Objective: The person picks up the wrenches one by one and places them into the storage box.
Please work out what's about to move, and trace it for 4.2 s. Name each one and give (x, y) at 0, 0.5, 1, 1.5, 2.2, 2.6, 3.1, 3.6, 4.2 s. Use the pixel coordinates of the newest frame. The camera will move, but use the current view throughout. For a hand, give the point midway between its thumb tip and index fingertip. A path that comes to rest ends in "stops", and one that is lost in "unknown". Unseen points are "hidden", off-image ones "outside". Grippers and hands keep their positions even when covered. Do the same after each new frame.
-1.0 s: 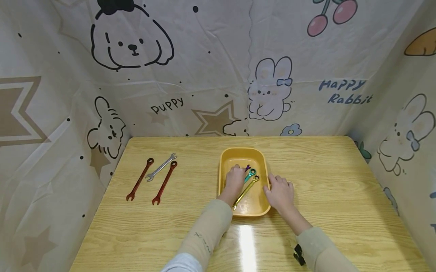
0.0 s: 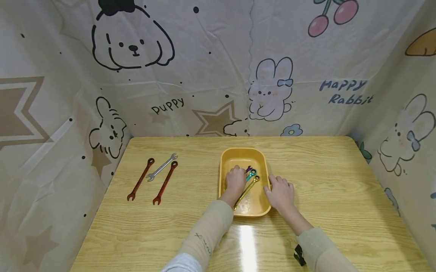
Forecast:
left hand: (245, 173) (245, 173) (245, 171) (244, 172) (238, 170) (226, 166) (215, 165) (202, 166) (189, 166)

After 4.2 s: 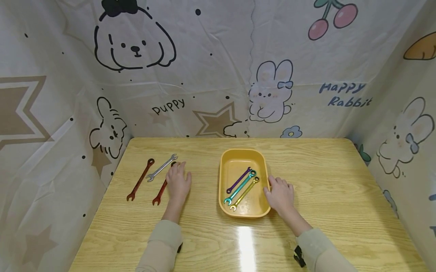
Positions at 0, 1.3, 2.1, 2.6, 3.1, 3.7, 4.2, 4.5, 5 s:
left hand: (189, 166) (175, 166) stops

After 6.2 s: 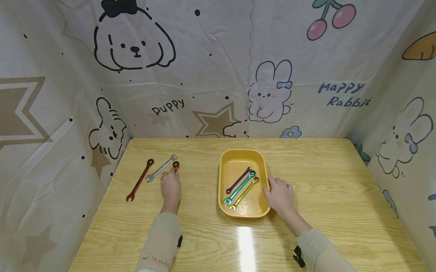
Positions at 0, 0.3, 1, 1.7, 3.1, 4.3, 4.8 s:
red wrench: (171, 184) (174, 183) (183, 177) (193, 173) (214, 172) (231, 175) (233, 177)
left hand: (177, 169) (179, 168) (188, 163) (199, 159) (222, 158) (237, 162) (239, 164)

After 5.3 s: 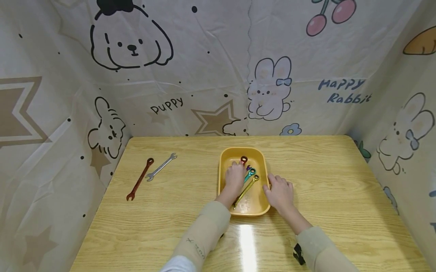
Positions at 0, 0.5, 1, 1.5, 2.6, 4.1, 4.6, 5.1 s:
left hand: (242, 166) (242, 168) (242, 169) (242, 169) (239, 171) (244, 167) (238, 168) (228, 166)

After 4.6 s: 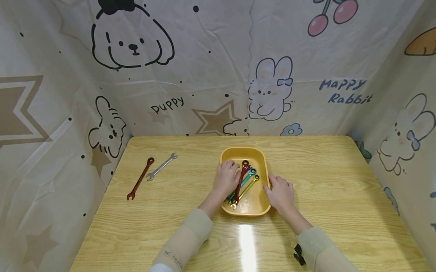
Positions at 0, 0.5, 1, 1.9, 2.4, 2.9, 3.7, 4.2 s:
left hand: (239, 168) (228, 166) (216, 163) (195, 163) (185, 163) (177, 163) (174, 161) (173, 161)

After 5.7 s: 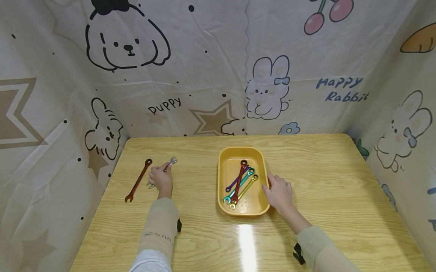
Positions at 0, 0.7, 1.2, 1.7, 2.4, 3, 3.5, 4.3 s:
silver wrench: (162, 172) (163, 173) (163, 173) (164, 174) (164, 176) (167, 177) (172, 176) (183, 173)
left hand: (171, 163) (172, 164) (172, 164) (172, 164) (172, 165) (174, 166) (179, 164) (188, 161)

